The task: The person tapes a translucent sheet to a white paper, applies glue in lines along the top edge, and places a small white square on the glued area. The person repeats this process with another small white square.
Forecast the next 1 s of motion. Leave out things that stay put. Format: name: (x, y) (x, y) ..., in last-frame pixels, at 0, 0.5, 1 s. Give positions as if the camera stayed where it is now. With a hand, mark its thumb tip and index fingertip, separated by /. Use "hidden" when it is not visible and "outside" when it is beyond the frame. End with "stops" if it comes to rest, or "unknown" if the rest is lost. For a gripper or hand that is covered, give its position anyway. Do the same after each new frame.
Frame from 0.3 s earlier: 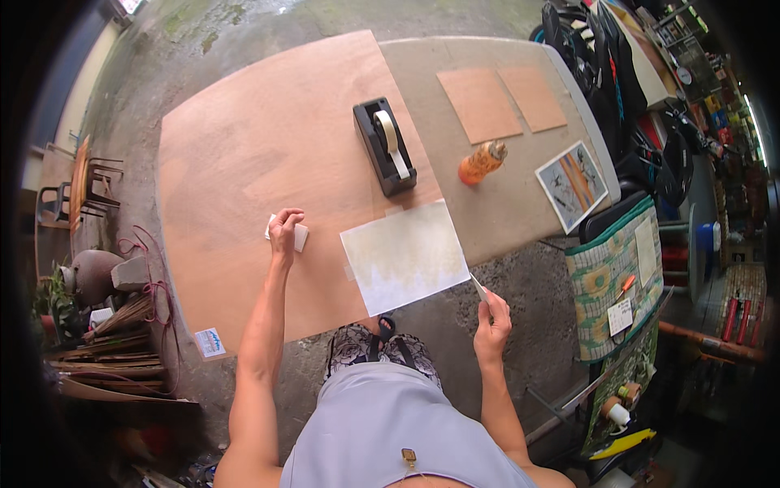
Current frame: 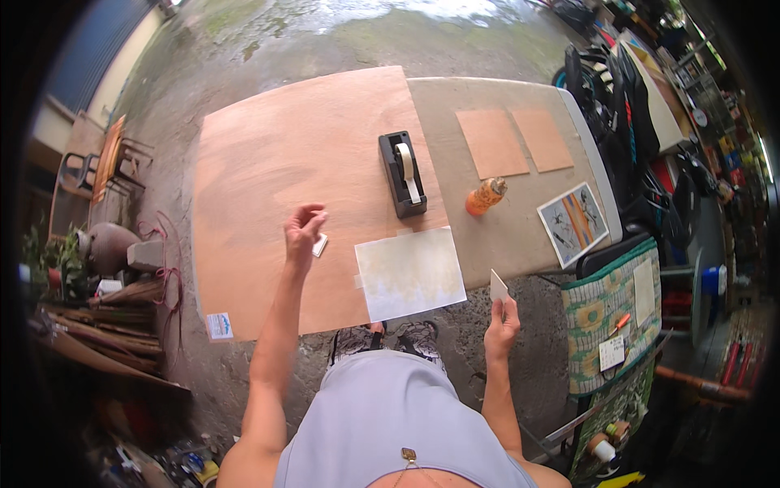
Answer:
small thin card: (498, 285) (546, 236) (577, 252)
left hand: (322, 214)/(320, 207) (613, 484)/(631, 483) unknown
right hand: (496, 301)/(497, 291) (543, 262)/(538, 254) (578, 265)/(572, 256)

